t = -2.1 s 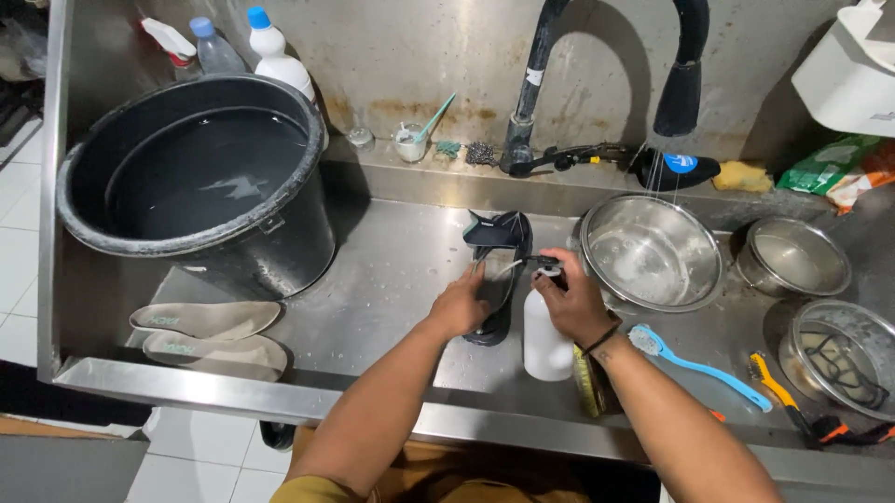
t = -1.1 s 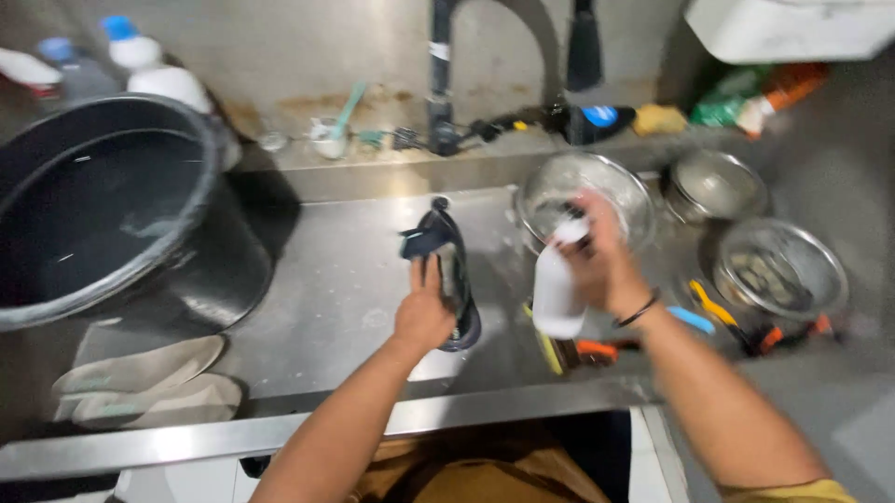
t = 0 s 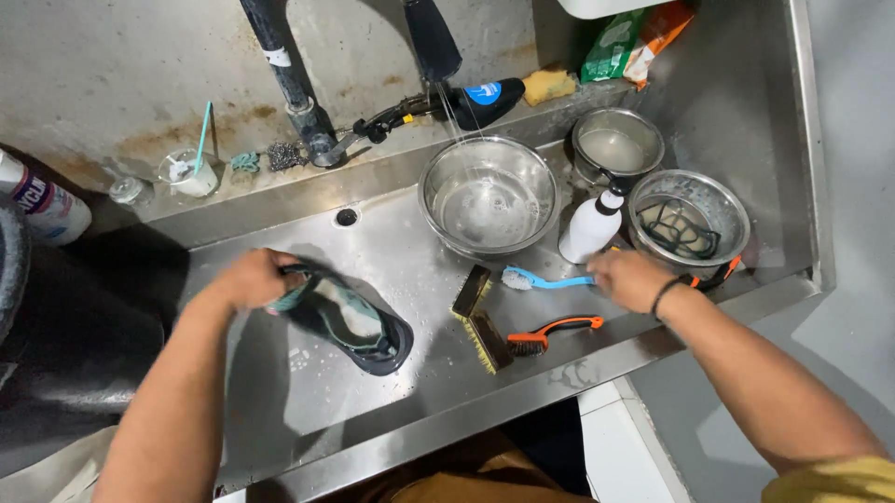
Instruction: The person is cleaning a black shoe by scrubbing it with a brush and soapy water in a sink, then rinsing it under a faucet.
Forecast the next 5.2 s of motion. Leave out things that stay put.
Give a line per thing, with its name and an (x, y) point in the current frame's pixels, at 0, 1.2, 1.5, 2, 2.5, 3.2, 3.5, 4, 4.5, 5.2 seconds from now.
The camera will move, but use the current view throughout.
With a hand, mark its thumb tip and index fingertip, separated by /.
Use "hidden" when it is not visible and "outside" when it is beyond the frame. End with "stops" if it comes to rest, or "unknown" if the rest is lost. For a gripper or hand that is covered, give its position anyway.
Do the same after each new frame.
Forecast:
black shoe with teal lining: (340, 317) (341, 337) (341, 330) (351, 329) (322, 330) (340, 338) (350, 343) (342, 341) (335, 335) (341, 331)
blue long-handled scrub brush: (559, 282) (368, 318) (347, 305) (364, 311) (323, 317) (377, 318) (364, 323) (375, 334) (338, 316) (378, 319)
left hand: (306, 278)/(304, 273) (283, 376)/(277, 300) (295, 370)/(286, 308) (307, 368)/(294, 308) (293, 376)/(286, 305) (286, 376)/(284, 306) (281, 376)/(287, 306) (276, 376)/(283, 307) stops
right hand: (595, 274)/(588, 263) (392, 308)/(369, 305) (364, 314)/(360, 318) (365, 315)/(357, 320) (331, 330)/(329, 331) (381, 317)/(385, 322) (367, 319)/(371, 325) (347, 334)/(363, 337) (358, 328)/(381, 338) (383, 325)/(384, 324)

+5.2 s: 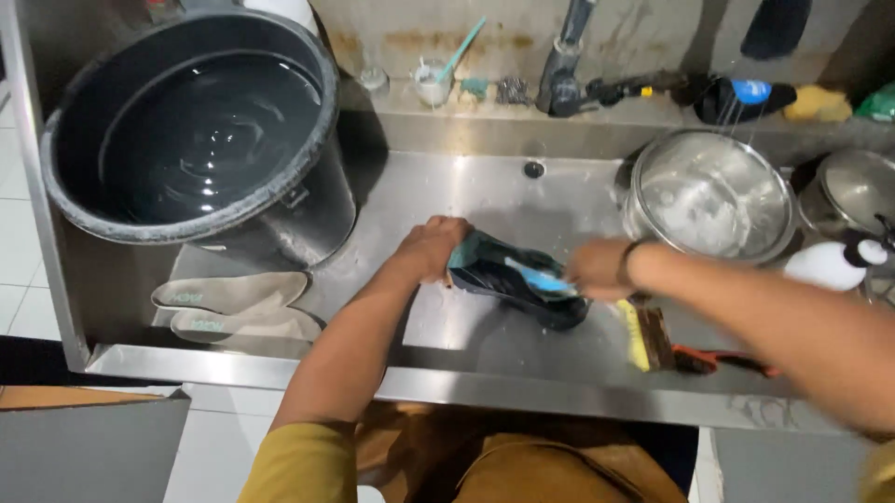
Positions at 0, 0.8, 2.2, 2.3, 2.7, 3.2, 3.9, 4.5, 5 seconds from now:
black shoe with teal lining: (512, 278) (494, 268) (522, 273) (519, 273) (537, 293) (541, 275) (542, 287) (539, 297) (540, 283)
blue long-handled scrub brush: (545, 281) (498, 253) (538, 270) (532, 278) (526, 232) (542, 249) (515, 231) (514, 235) (531, 237)
left hand: (446, 288)/(467, 239) (445, 290)/(466, 236) (499, 220)/(492, 203) (488, 213)/(488, 180) (505, 231)/(518, 192) (499, 242)/(506, 193) (492, 252)/(500, 204) stops
right hand: (567, 289)/(559, 288) (525, 279)/(522, 279) (577, 298)/(553, 292) (558, 302)/(546, 304) (550, 268)/(546, 270) (557, 273)/(546, 268) (550, 263)/(541, 262) (535, 262)/(531, 263) (562, 276)/(552, 269)

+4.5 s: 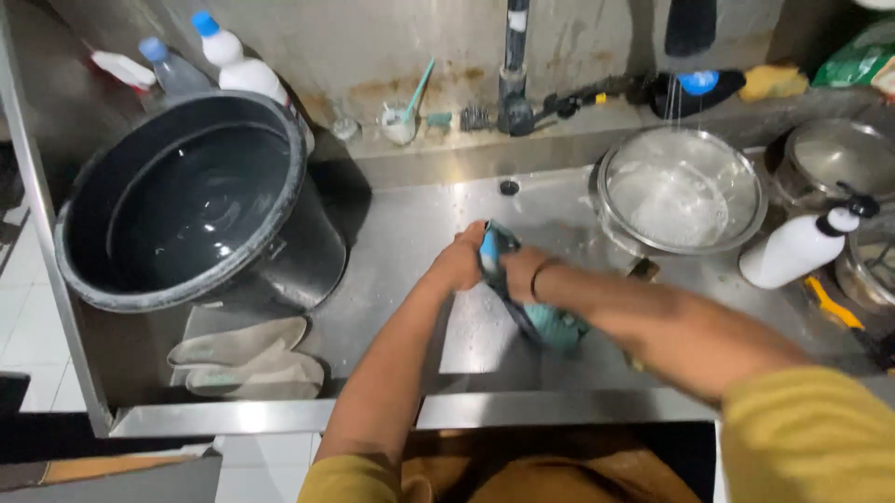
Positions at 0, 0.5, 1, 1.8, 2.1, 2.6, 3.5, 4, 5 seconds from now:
black shoe with teal lining: (526, 307) (524, 294) (526, 302) (517, 316) (515, 302) (520, 313) (512, 287) (430, 267) (432, 286)
blue long-handled scrub brush: (492, 250) (507, 250) (531, 288) (495, 275) (497, 272) (497, 254) (669, 209) (550, 241) (439, 316)
left hand: (471, 268)/(481, 222) (472, 265)/(482, 222) (477, 266)/(484, 221) (475, 262)/(490, 219) (476, 266)/(487, 221) (471, 264)/(483, 222) (496, 267)/(476, 271) (427, 264)/(427, 235) (434, 275)/(440, 253)
right hand: (515, 273)/(513, 275) (542, 284)/(534, 278) (552, 289)/(550, 293) (524, 287)/(524, 294) (526, 285)/(521, 288) (521, 282)/(524, 290) (697, 227)/(699, 235) (590, 245)/(570, 242) (460, 307)/(450, 308)

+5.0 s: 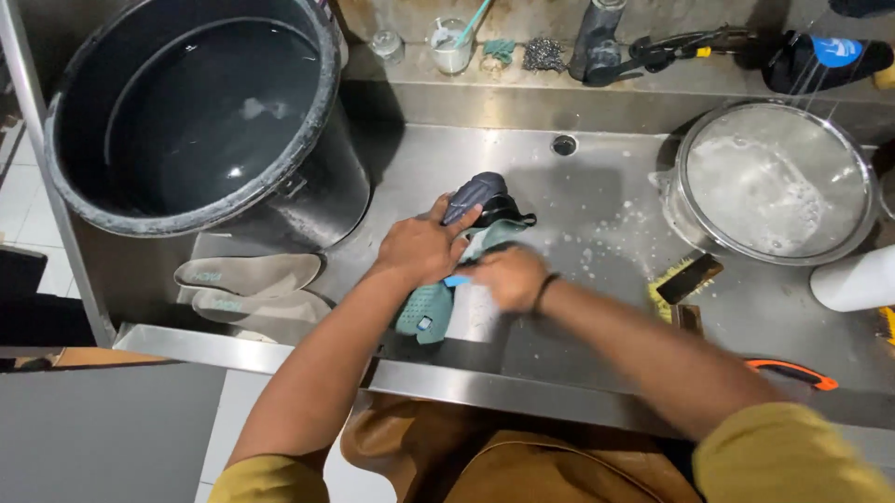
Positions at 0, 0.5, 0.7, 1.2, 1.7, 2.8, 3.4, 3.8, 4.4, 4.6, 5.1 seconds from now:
black shoe with teal lining: (459, 251) (469, 258) (472, 255) (474, 255) (472, 250) (475, 250) (480, 245) (467, 236) (468, 233) (465, 229) (480, 241)
blue long-handled scrub brush: (459, 281) (507, 252) (517, 229) (506, 258) (493, 267) (511, 246) (522, 217) (491, 260) (490, 231) (494, 251) (508, 245)
left hand: (464, 241)/(472, 215) (476, 242)/(485, 214) (475, 241)/(487, 212) (477, 242)/(485, 213) (471, 232)/(478, 205) (475, 233)/(486, 204) (479, 233)/(488, 207) (468, 221)/(477, 197) (462, 211)/(471, 184) (466, 215)/(476, 190) (477, 228)/(487, 203)
right hand: (484, 276)/(471, 274) (527, 285)/(524, 281) (520, 267)/(521, 265) (518, 283)/(514, 284) (524, 290)/(521, 290) (539, 270)/(528, 267) (530, 246)/(527, 252) (521, 277)/(513, 281) (515, 253)/(513, 254) (520, 264)/(516, 266) (535, 262)/(531, 268)

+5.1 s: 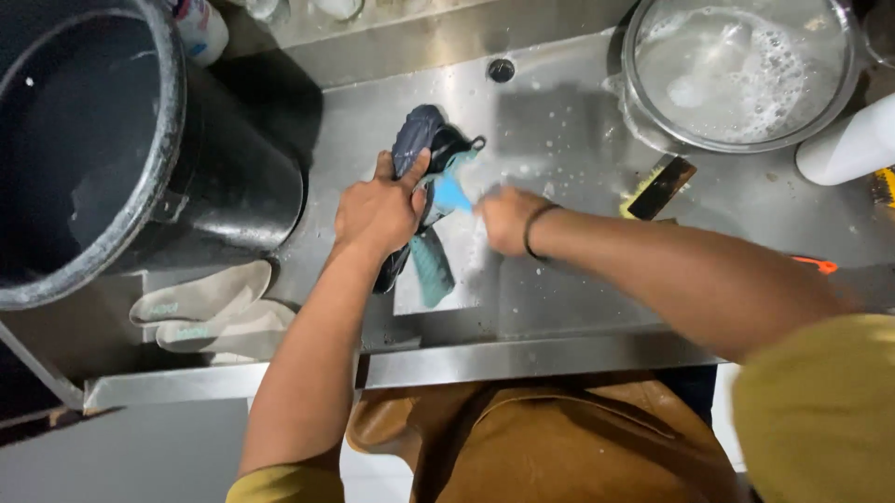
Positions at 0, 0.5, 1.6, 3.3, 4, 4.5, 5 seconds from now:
black shoe with teal lining: (427, 204) (433, 210) (438, 162) (422, 120) (418, 126) (484, 110) (490, 115)
blue long-handled scrub brush: (461, 200) (471, 202) (479, 167) hidden (578, 216) (536, 218) (538, 216)
left hand: (419, 191)/(426, 160) (430, 200)/(433, 161) (452, 49)/(421, 61) outside/(507, 11) (519, 16)/(509, 19) outside outside
right hand: (493, 213)/(492, 219) (499, 219)/(502, 220) (516, 207)/(496, 180) (546, 189)/(549, 182) (529, 177)/(541, 186) (547, 213)/(523, 194) (577, 220)/(539, 195)

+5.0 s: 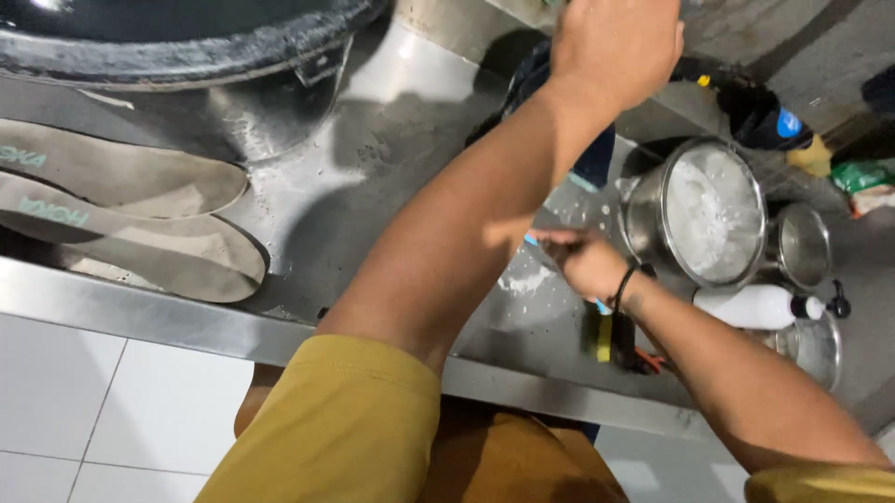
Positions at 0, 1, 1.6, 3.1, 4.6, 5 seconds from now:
black shoe with teal lining: (587, 151) (579, 163) (607, 189) (599, 175) (605, 150) (584, 157)
blue long-handled scrub brush: (548, 251) (705, 234) (516, 209) (516, 222) (532, 213) (563, 230)
left hand: (683, 25)/(664, 26) (674, 45)/(634, 43) (701, 87)/(661, 89) (696, 79)/(671, 63) (692, 38)/(649, 45) (673, 40)/(650, 20)
right hand: (585, 271)/(555, 234) (731, 248)/(713, 243) (555, 212)/(525, 202) (540, 216)/(540, 243) (550, 224)/(542, 226) (599, 245)/(573, 231)

